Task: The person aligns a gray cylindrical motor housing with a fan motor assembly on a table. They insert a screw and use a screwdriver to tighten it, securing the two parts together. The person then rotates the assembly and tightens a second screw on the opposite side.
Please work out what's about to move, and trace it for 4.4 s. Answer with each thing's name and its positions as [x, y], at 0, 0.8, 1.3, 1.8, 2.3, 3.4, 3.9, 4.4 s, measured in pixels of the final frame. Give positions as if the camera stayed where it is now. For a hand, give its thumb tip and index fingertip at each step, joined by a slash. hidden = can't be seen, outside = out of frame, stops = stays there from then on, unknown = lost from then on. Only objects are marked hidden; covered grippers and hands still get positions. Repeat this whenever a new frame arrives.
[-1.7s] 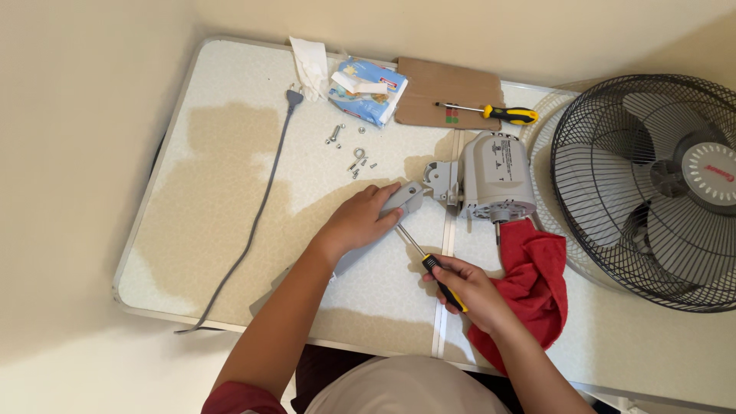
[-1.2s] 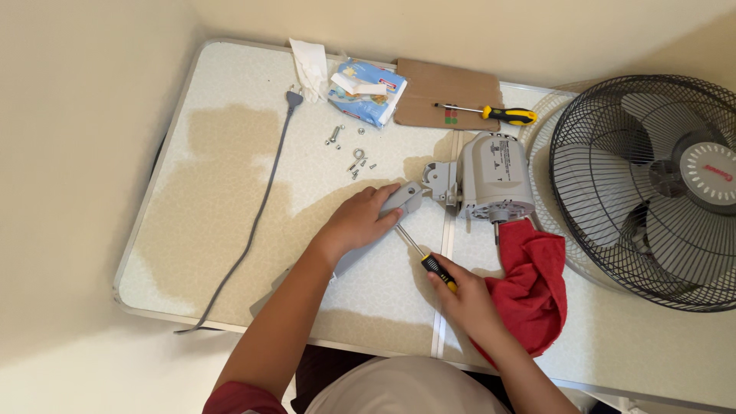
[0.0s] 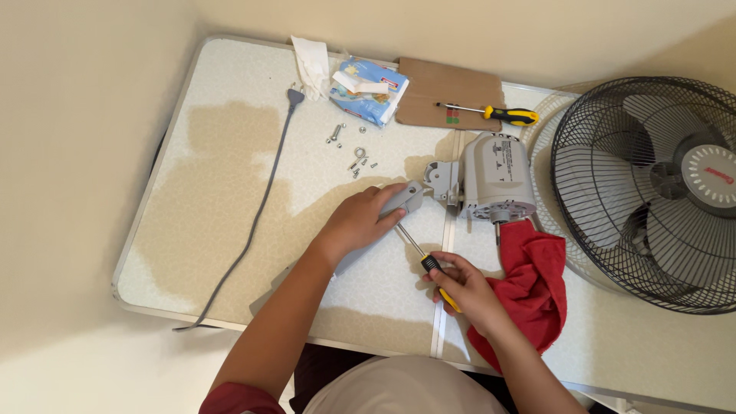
black and yellow Phillips screwdriver: [428, 262] [427, 258] [429, 258] [429, 259] [445, 265] [458, 253] [466, 251] [454, 259]
gray cylindrical fan housing: [352, 255] [351, 256] [351, 256] [348, 257] [319, 251] [329, 244] stops
left hand: [403, 213]/[404, 183] [402, 213]/[403, 190] [403, 213]/[397, 182] [404, 216]/[402, 195] [400, 219]/[392, 202] [391, 224]/[388, 184] [403, 229]/[392, 188] [400, 228]/[404, 193]
right hand: [433, 272]/[429, 259] [432, 275]/[427, 260] [432, 275]/[437, 256] [432, 273]/[428, 259] [449, 283]/[451, 262] [456, 270]/[462, 251] [459, 271]/[471, 245] [464, 283]/[464, 254]

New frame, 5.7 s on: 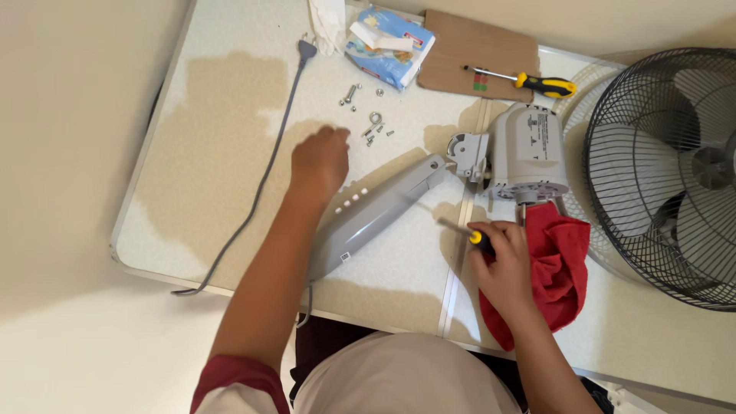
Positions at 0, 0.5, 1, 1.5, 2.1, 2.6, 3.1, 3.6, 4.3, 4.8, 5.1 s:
black and yellow Phillips screwdriver: [474, 237] [457, 216] [450, 213] [447, 220] [413, 321] [414, 301] [415, 276] [417, 271] [343, 257] [287, 237] [282, 235]
gray cylindrical fan housing: [368, 217] [368, 217] [368, 217] [368, 217] [368, 217] [368, 217] [368, 217] [361, 206] [364, 185] [372, 176] [370, 176]
small silver screw: [342, 102] hidden hidden hidden [381, 312] [386, 296] [391, 284] [390, 277] hidden hidden hidden
left hand: [344, 147]/[345, 138] [339, 120]/[346, 96] [332, 129]/[337, 127] [354, 162]/[351, 144] [385, 300]/[379, 268] [386, 300]/[381, 263] [341, 293]/[331, 281] [295, 287]/[279, 250] [287, 250]/[276, 225] stops
right hand: [476, 251]/[474, 228] [455, 228]/[456, 207] [453, 226]/[452, 206] [442, 224]/[444, 208] [393, 299]/[391, 283] [388, 297]/[394, 284] [396, 281]/[399, 269] [396, 276]/[398, 263] [335, 266]/[333, 250] [297, 250]/[290, 236] [290, 248]/[288, 234]

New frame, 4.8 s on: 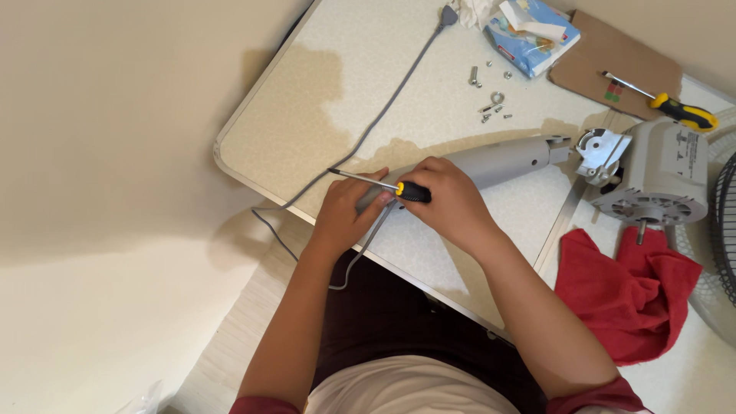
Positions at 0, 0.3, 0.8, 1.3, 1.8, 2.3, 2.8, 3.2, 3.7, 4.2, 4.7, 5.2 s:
black and yellow Phillips screwdriver: [398, 189] [396, 184] [398, 184] [401, 182] [448, 212] [443, 251] [443, 234] [444, 236] [446, 238] [439, 235] [434, 233] [426, 231]
right hand: [404, 203]/[401, 188] [399, 198]/[400, 185] [400, 199]/[403, 186] [400, 198]/[406, 181] [454, 239]/[457, 202] [451, 274]/[447, 242] [443, 282]/[442, 260] [456, 292]/[457, 258] [459, 278]/[468, 257] [448, 271]/[458, 249] [437, 267]/[452, 245] [416, 257]/[441, 235]

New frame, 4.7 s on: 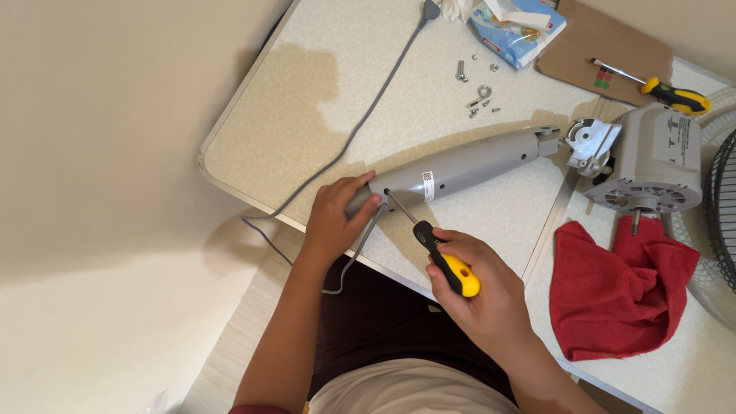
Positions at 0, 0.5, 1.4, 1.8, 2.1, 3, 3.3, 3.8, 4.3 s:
black and yellow Phillips screwdriver: [424, 233] [416, 232] [414, 225] [417, 221] [419, 219] [417, 219] [415, 215] [410, 217] [404, 219]
right hand: [429, 268]/[443, 245] [407, 259]/[430, 236] [418, 259]/[426, 229] [419, 254]/[432, 224] [423, 250]/[437, 219] [419, 248]/[428, 219] [415, 247]/[427, 218] [407, 251]/[412, 227] [402, 257]/[402, 230]

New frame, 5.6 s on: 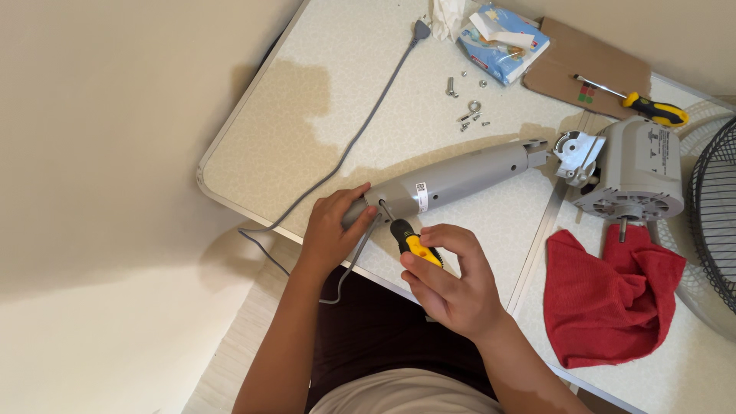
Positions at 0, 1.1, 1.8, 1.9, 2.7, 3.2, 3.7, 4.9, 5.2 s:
right hand: [404, 274]/[403, 254] [420, 275]/[411, 252] [411, 270]/[404, 255] [421, 273]/[409, 254] [413, 273]/[411, 252] [423, 270]/[416, 250] [420, 267]/[421, 243] [420, 271]/[419, 247] [411, 278]/[416, 251]

